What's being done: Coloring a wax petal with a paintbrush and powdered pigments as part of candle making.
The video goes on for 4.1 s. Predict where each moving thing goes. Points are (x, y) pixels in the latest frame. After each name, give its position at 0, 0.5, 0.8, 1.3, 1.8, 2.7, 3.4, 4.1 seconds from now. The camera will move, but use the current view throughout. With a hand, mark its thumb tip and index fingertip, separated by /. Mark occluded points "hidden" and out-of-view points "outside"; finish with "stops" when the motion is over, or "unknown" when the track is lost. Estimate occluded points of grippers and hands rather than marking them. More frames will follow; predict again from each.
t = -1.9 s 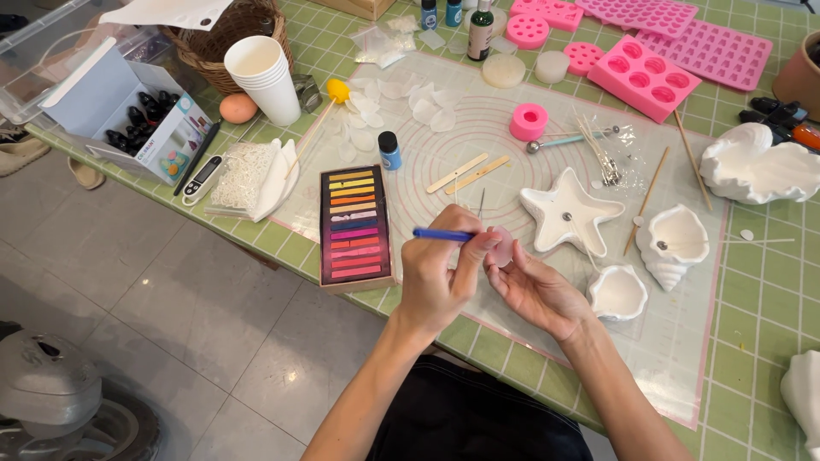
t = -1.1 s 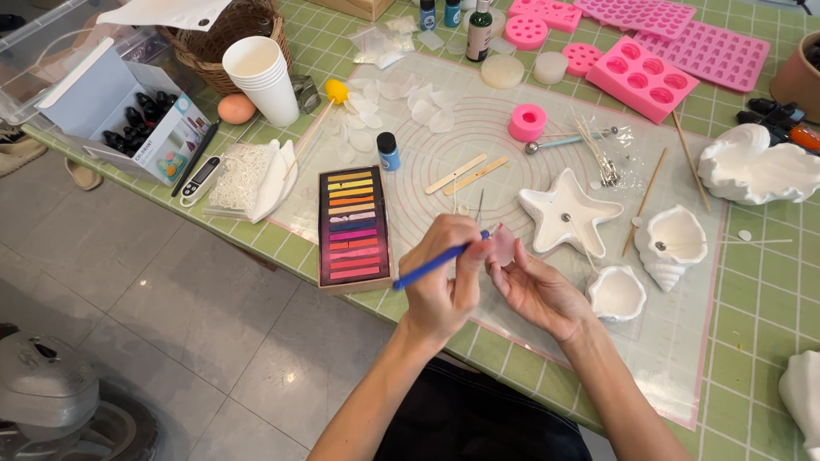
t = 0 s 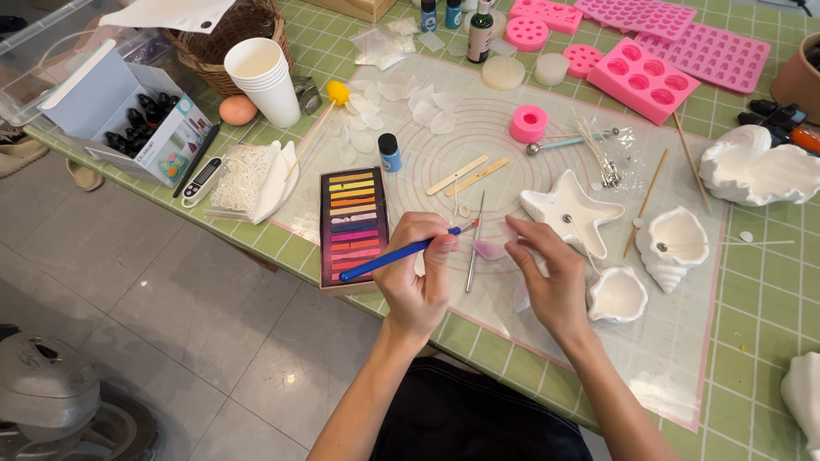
blue paintbrush: (410, 250) (431, 238) (455, 242) (467, 228) (473, 230) (264, 210) (308, 193) (347, 184)
left hand: (451, 230)/(445, 235) (479, 218)/(479, 226) (505, 218)/(499, 226) (509, 215)/(508, 221) (509, 216)/(510, 225) (288, 199)/(300, 206) (328, 197)/(334, 199) (366, 187)/(368, 188)
right hand: (516, 241)/(508, 216) (538, 232)/(511, 223) (539, 232)/(509, 223) (534, 234)/(509, 229) (533, 236)/(511, 236) (539, 238)/(500, 237) (534, 242)/(503, 231) (532, 243)/(502, 237)

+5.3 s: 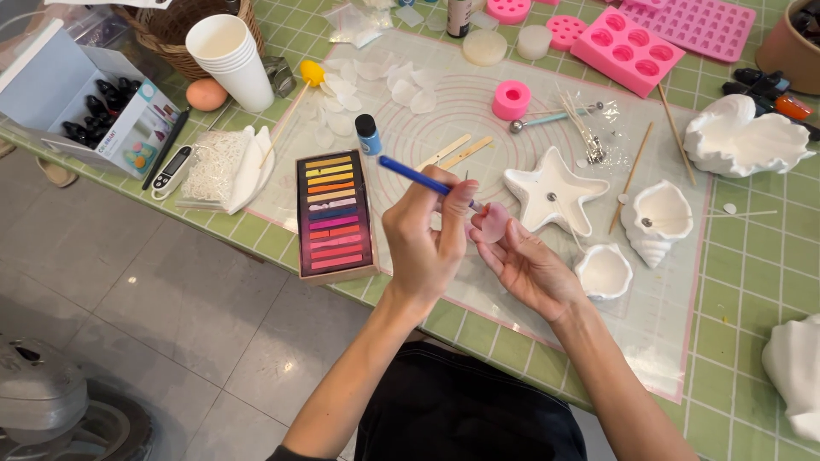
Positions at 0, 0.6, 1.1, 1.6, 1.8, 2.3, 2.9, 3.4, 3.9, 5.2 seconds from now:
blue paintbrush: (433, 184) (434, 170) (448, 217) (431, 196) (453, 186) (455, 180) (446, 197) (454, 208) (469, 231) (417, 195)
pink-tinted wax petal: (495, 223) (491, 225) (494, 224) (500, 225) (500, 229) (501, 230) (501, 225) (500, 224) hidden (432, 218)
left hand: (475, 185)/(466, 192) (473, 171)/(463, 186) (493, 208)/(475, 218) (482, 196)/(474, 203) (498, 194)/(489, 203) (500, 190)/(489, 199) (501, 197)/(489, 209) (497, 199)/(481, 210) (503, 215)/(487, 222) (439, 224)/(431, 228)
right hand: (515, 221)/(486, 209) (513, 222)/(486, 212) (516, 222)/(500, 217) (522, 218)/(492, 215) (520, 217)/(496, 220) (522, 220)/(500, 217) (518, 218)/(493, 224) (516, 221)/(499, 219) (517, 219)/(504, 212) (488, 262)/(477, 243)

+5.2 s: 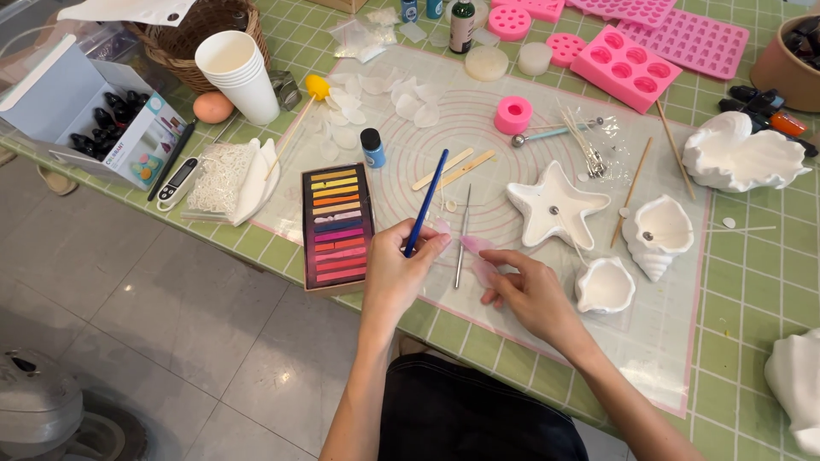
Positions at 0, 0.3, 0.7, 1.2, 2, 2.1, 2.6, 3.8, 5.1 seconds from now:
blue paintbrush: (425, 207) (435, 212) (439, 216) (433, 210) (446, 206) (447, 206) (454, 206) (421, 165) (275, 190)
pink-tinted wax petal: (439, 230) (437, 234) (441, 240) (442, 235) (448, 235) (450, 232) hidden (483, 235) (499, 227)
pink-tinted wax petal: (484, 273) (471, 277) (455, 281) stops
left hand: (447, 237)/(439, 240) (453, 242)/(441, 247) (455, 248)/(444, 250) (450, 240)/(439, 244) (460, 238)/(448, 242) (460, 238)/(448, 242) (461, 240)/(448, 242) (432, 196)/(445, 214) (289, 202)/(298, 194)
right hand: (493, 276)/(482, 257) (488, 274)/(471, 249) (478, 271)/(463, 245) (486, 252)/(483, 236) (480, 247)/(484, 242) (481, 246)/(483, 240) (479, 254)/(483, 245) (505, 228)/(473, 225) (519, 223)/(492, 213)

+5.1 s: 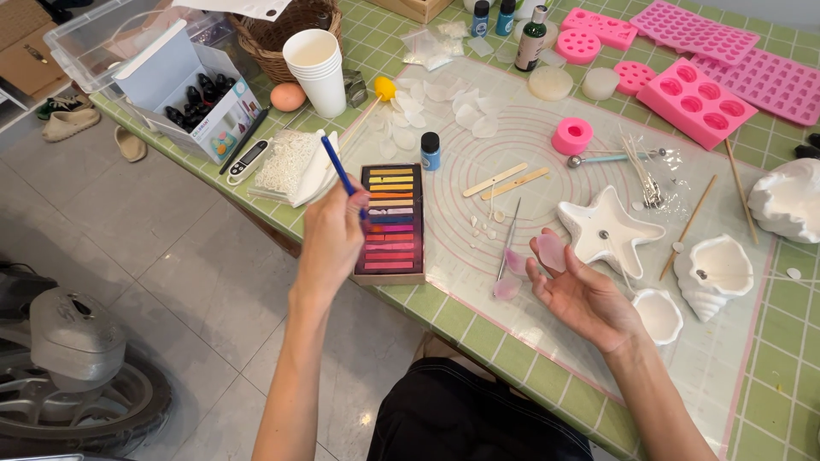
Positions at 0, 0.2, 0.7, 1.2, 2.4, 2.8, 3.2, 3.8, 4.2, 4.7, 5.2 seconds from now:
blue paintbrush: (346, 182) (393, 181) (375, 174) (352, 165) (503, 237) (500, 254) (520, 285) (521, 270) (519, 247) (514, 229) (503, 220)
pink-tinted wax petal: (551, 251) (543, 251) (537, 252) (536, 250) (533, 257) (535, 254) (539, 250) (538, 253) (538, 255) (538, 264) (538, 262)
left hand: (357, 195)/(366, 188) (391, 197)/(398, 170) (383, 187)/(388, 181) (360, 186)/(367, 172) (540, 239)/(525, 242) (546, 247)/(529, 249) (553, 267)/(535, 264) (552, 265)/(536, 264) (545, 241)/(538, 242) (557, 233)/(543, 243) (546, 224)/(536, 233)
right hand: (574, 250)/(545, 236) (565, 250)/(530, 240) (558, 252)/(528, 239) (560, 250)/(528, 240) (555, 261)/(532, 242) (553, 261)/(532, 241) (556, 262)/(533, 239) (556, 267)/(534, 243) (558, 259)/(532, 244) (556, 259)/(531, 254) (561, 260)/(529, 252)

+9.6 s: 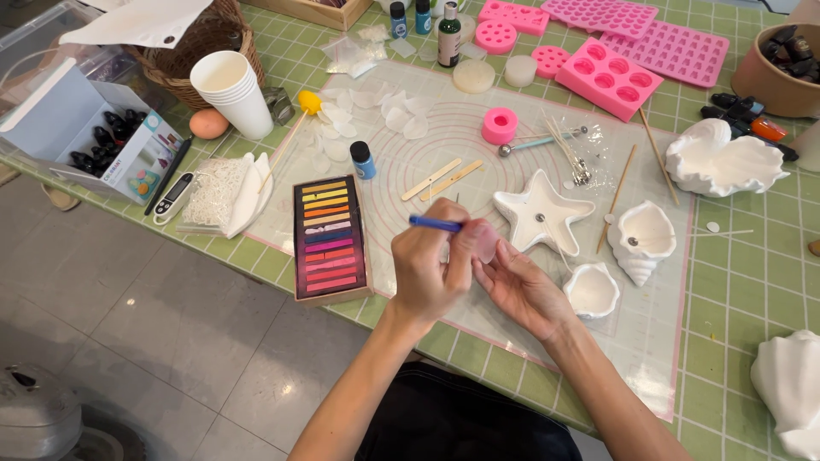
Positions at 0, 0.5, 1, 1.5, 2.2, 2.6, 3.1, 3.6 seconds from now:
blue paintbrush: (446, 225) (440, 208) (253, 215) (259, 210) (328, 190) (285, 189) (391, 193) (449, 207)
left hand: (482, 217)/(469, 230) (474, 209)/(472, 220) (290, 213)/(286, 211) (277, 224)/(284, 218) (333, 214)/(341, 194) (290, 214)/(298, 189) (435, 203)/(424, 202) (475, 220)/(469, 217)

